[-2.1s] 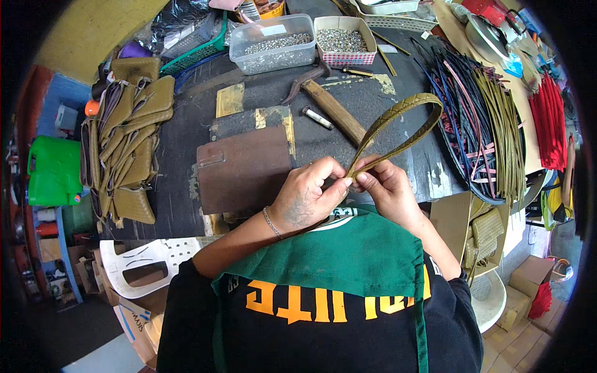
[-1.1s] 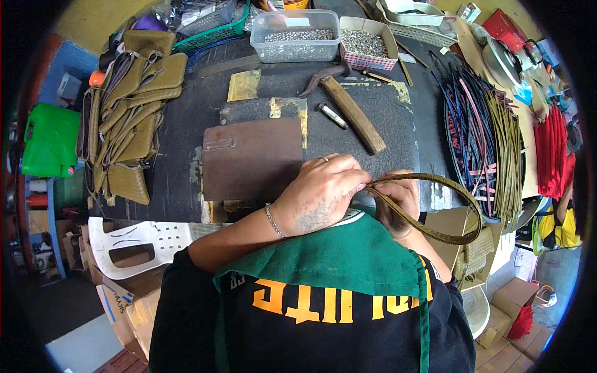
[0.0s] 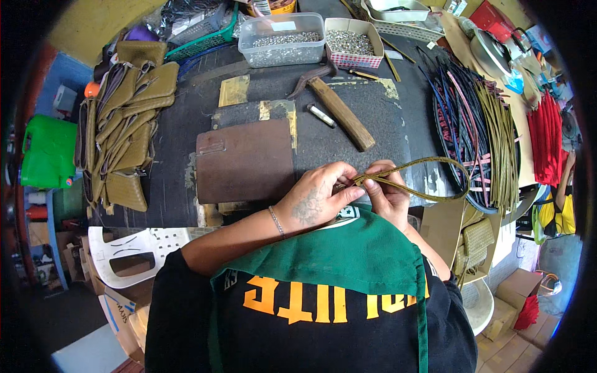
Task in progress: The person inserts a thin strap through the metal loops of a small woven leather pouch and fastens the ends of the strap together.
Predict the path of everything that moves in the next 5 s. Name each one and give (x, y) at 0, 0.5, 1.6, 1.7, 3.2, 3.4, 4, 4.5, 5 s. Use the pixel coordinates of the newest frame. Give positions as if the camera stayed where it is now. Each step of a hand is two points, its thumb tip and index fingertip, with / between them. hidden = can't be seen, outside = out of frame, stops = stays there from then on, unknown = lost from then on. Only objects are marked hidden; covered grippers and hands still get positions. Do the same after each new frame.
thin olive leather strap: (418, 179) (416, 202) (412, 230) (411, 228) (395, 162) (399, 183) (398, 236) (394, 233) (396, 230)
left hand: (360, 191)/(355, 180) (352, 198)/(350, 189) (344, 203)/(347, 195) (346, 202)/(349, 194) (343, 197)/(344, 183) (331, 194)/(335, 185) (338, 222)/(348, 211) (336, 219)/(343, 209) (337, 218)/(342, 208)
right hand: (364, 180)/(366, 174) (365, 198)/(372, 190) (360, 212)/(365, 204) (361, 211)/(367, 203) (307, 36)/(309, 36) (316, 93)/(313, 91) (361, 209)/(355, 207) (357, 214)/(353, 208) (361, 217)/(354, 209)

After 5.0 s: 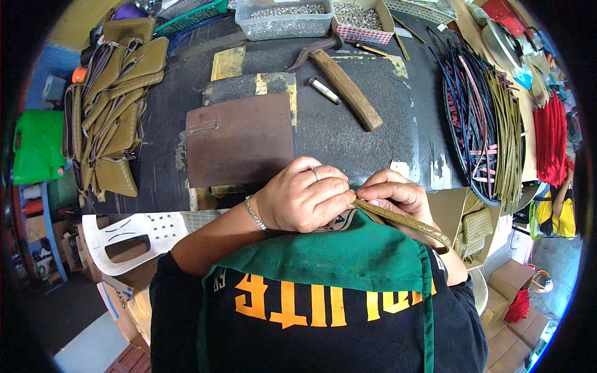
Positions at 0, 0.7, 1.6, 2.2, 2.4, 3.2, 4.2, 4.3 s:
thin olive leather strap: (405, 221) (423, 183) (400, 123) (419, 202) (411, 207) (421, 166) (423, 192) (422, 203)
left hand: (342, 205)/(348, 195) (343, 185)/(339, 177) (347, 186)/(333, 179) (343, 195)/(348, 182) (336, 196)/(345, 181) (341, 190)/(343, 177) (347, 193)/(342, 183) (345, 194)/(343, 184)
right hand: (368, 205)/(361, 196) (351, 194)/(350, 174) (349, 178)/(350, 172) (358, 196)/(362, 182) (359, 196)/(357, 181) (355, 193)/(360, 176) (355, 192)/(356, 174) (354, 197)/(355, 176)

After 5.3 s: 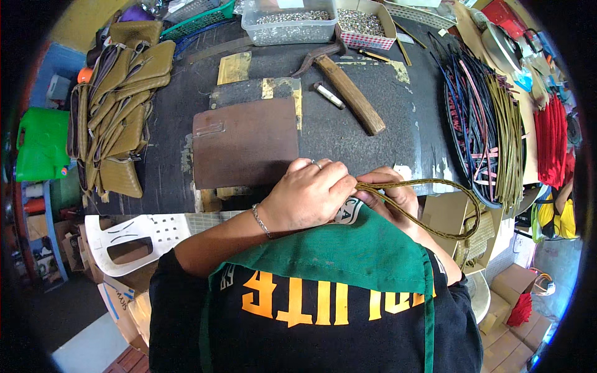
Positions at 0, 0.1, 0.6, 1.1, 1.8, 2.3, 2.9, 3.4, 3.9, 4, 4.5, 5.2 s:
thin olive leather strap: (423, 205) (422, 203) (417, 208) (418, 178) (401, 141) (411, 156) (409, 158) (412, 152) (402, 141) (403, 137) (400, 122) (389, 111)
olive woven leather pouch: hidden hidden hidden (283, 220) (288, 221) hidden hidden hidden (299, 215) (302, 212) (297, 207) (297, 199)
left hand: (343, 195)/(346, 187) (343, 194)/(343, 181) (357, 207)/(355, 171) (350, 177)/(361, 167) (350, 175)/(349, 168) (348, 184)/(346, 168) (348, 177)/(344, 165) (347, 182)/(345, 170) (347, 186)/(345, 169) (349, 191)/(348, 169) (347, 167)/(354, 176) (330, 150)/(339, 163)
right hand: (355, 198)/(361, 184) (355, 195)/(360, 182) (354, 198)/(357, 185) (357, 190)/(358, 165) (363, 169)/(363, 152) (368, 176)/(369, 156) (383, 169)/(380, 149) (369, 175)/(367, 161) (378, 160)/(374, 143) (377, 159)/(375, 141) (371, 154)/(371, 133) (359, 143)/(360, 119)

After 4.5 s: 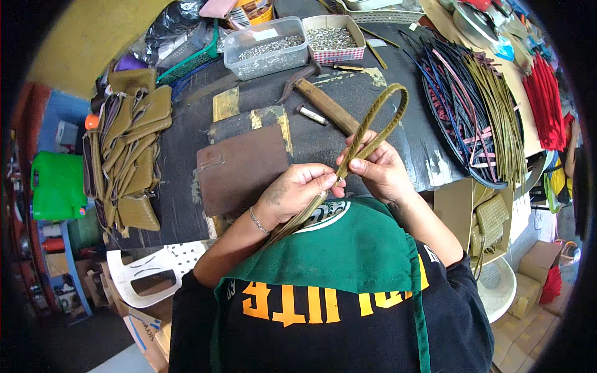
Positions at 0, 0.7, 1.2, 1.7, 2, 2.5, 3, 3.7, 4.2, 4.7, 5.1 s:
thin olive leather strap: (375, 126) (364, 118) (353, 115) (342, 114) (351, 116) (301, 115) (331, 108) (349, 109) (389, 42) (391, 69) (391, 69)
olive woven leather pouch: (295, 221) (295, 214) (297, 214) (294, 216) (282, 224) (275, 231) (281, 226) (305, 216) (368, 149) (364, 136) (364, 136)
left hand: (333, 177)/(344, 185) (317, 165)/(327, 175) (320, 173)/(329, 173) (315, 180)/(310, 175) (311, 154)/(323, 150) (316, 160)/(332, 155) (327, 163)/(336, 161) (327, 147)/(359, 143) (361, 150)/(362, 138) (187, 196)/(188, 186) (194, 169)/(188, 162)
right hand: (352, 162)/(350, 142) (339, 154)/(338, 132) (333, 150)/(334, 134) (324, 178)/(317, 177) (328, 170)/(314, 173) (335, 162)/(319, 172) (327, 173)/(320, 181) (347, 174)/(340, 180) (395, 75)/(399, 85) (427, 114)/(432, 114) (500, 146)/(508, 151)

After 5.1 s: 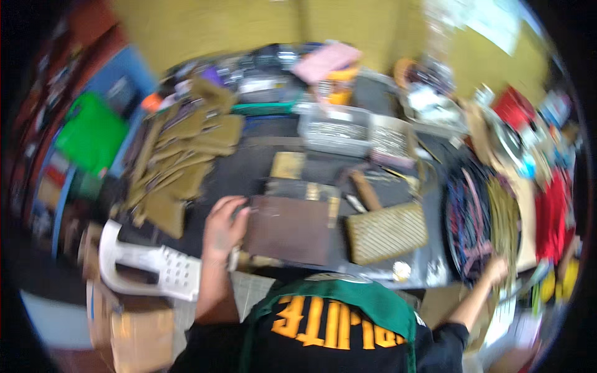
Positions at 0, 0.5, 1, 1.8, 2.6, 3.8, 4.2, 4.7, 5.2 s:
olive woven leather pouch: hidden (133, 152) (143, 145) (323, 230) (291, 236) (280, 246) (298, 266) (292, 268) (306, 266)
left hand: (244, 210)/(240, 201) (168, 154)/(159, 147) (140, 153)/(139, 151) (317, 233)/(324, 212) (344, 207)/(341, 203) (286, 218)/(304, 206) (350, 243)/(352, 228) (351, 234)/(354, 234) (377, 244)/(375, 247)
right hand: (495, 254)/(501, 258) (500, 243)/(505, 243) (466, 250)/(461, 248) (400, 244)/(408, 232) (352, 213)/(352, 207) (339, 214)/(336, 205) (363, 221)/(369, 197) (398, 250)/(405, 250) (395, 230)/(398, 227)

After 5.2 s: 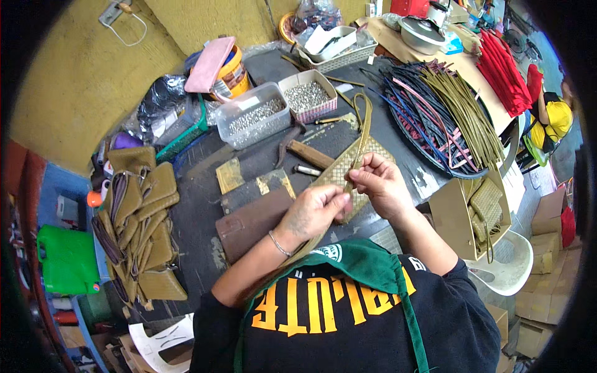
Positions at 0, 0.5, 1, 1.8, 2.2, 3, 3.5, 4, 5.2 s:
olive woven leather pouch: (294, 254) (304, 246) (309, 242) (311, 241) (296, 237) (296, 238) (303, 243) (289, 256) (297, 250)
thin olive leather strap: (362, 145) (375, 134) (390, 130) (387, 126) (378, 138) (380, 138) (335, 150) (364, 137) (332, 131)
left hand: (347, 195)/(348, 197) (343, 205)/(345, 214) (334, 201)/(339, 190) (336, 203)/(340, 191) (297, 189)/(302, 183) (305, 194)/(308, 182) (316, 183)/(324, 193) (328, 213)/(329, 207) (333, 212)/(330, 208)
right hand: (355, 171)/(357, 168) (377, 124)/(381, 120) (394, 117)/(391, 104) (392, 120)/(385, 104) (408, 113)/(404, 106) (413, 110)/(408, 103) (330, 159)/(329, 165) (356, 153)/(351, 152) (330, 190)/(319, 163)

